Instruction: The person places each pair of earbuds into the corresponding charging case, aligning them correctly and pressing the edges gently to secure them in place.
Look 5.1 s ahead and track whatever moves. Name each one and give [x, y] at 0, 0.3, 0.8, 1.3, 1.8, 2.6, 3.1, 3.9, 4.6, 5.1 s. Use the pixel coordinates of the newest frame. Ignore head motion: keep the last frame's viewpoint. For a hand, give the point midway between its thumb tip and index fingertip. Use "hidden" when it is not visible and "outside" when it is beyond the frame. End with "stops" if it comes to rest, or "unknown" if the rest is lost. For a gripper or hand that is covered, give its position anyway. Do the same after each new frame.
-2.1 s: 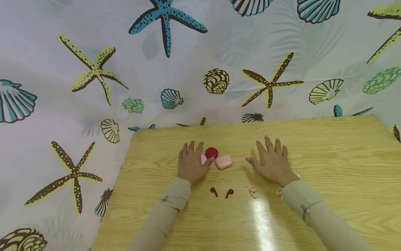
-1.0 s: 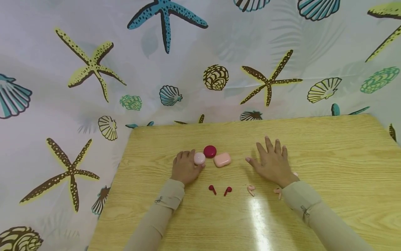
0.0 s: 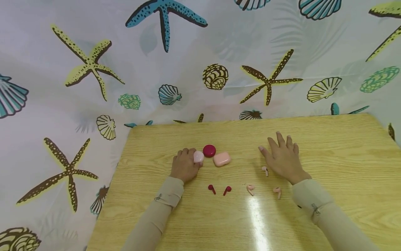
round pale pink charging case: [198, 157] [203, 155] [222, 158] [233, 160] stops
left hand: [200, 155] [206, 155] [224, 157] [234, 158] [235, 159] [229, 161] [234, 161] stops
right hand: [262, 142] [262, 142] [248, 146] [237, 153] [238, 156] [237, 157] [234, 157] [238, 156] stops

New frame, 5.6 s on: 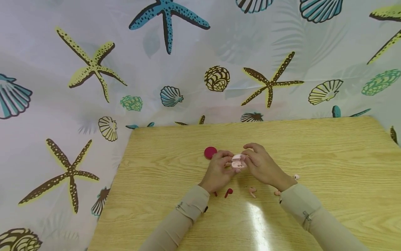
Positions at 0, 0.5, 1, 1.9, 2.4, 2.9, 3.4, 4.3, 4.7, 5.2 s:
pale pink earbud: hidden [266, 172] [266, 171] [266, 169] [265, 169] [265, 169] [263, 165] [259, 156] [251, 153] [241, 155]
right hand: [241, 155] [261, 150] [265, 168] [265, 173] [265, 171] [264, 171] [265, 172] [259, 157] [251, 154] [243, 156]

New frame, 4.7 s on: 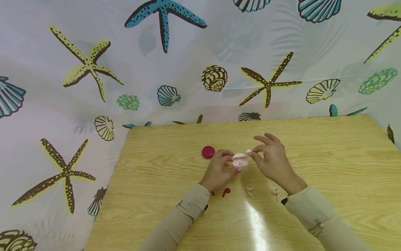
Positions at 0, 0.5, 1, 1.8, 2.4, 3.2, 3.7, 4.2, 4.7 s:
pale pink earbud: [249, 152] [239, 155] [234, 157] [234, 159] [235, 160] [235, 160] stops
right hand: [249, 153] [240, 155] [236, 157] [235, 159] [236, 160] [236, 160] [235, 160] [237, 161] [259, 141]

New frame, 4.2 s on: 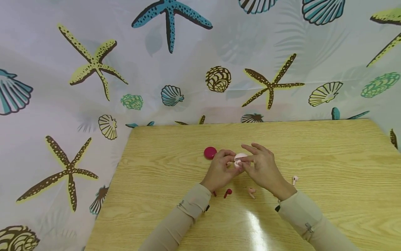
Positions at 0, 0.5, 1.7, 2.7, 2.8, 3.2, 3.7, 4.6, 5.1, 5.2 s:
pale pink earbud: [294, 180] [294, 180] [293, 179] [295, 179] [296, 179] [295, 179] [295, 178] [291, 172] [274, 156] [270, 154]
right hand: [240, 161] [263, 142] [289, 173] [290, 177] [291, 177] [291, 177] [291, 175] [287, 172] [271, 156] [267, 155]

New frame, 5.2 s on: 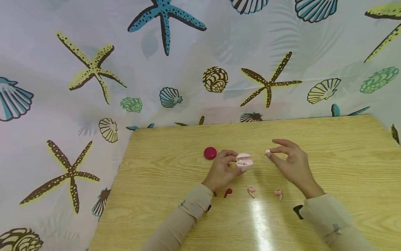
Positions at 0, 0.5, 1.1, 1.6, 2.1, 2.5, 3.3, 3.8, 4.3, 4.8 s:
pale pink earbud: [268, 153] [252, 152] [244, 154] [243, 157] stops
right hand: [266, 153] [251, 151] [245, 153] [243, 153] [243, 154] [245, 154] [247, 156] stops

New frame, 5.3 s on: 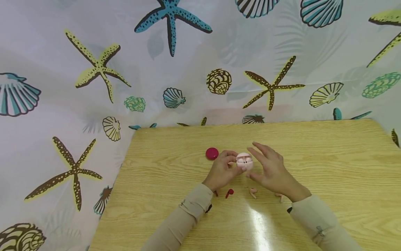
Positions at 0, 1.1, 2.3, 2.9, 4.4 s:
left hand: [243, 165] [243, 164] [225, 162] [227, 163] [228, 163]

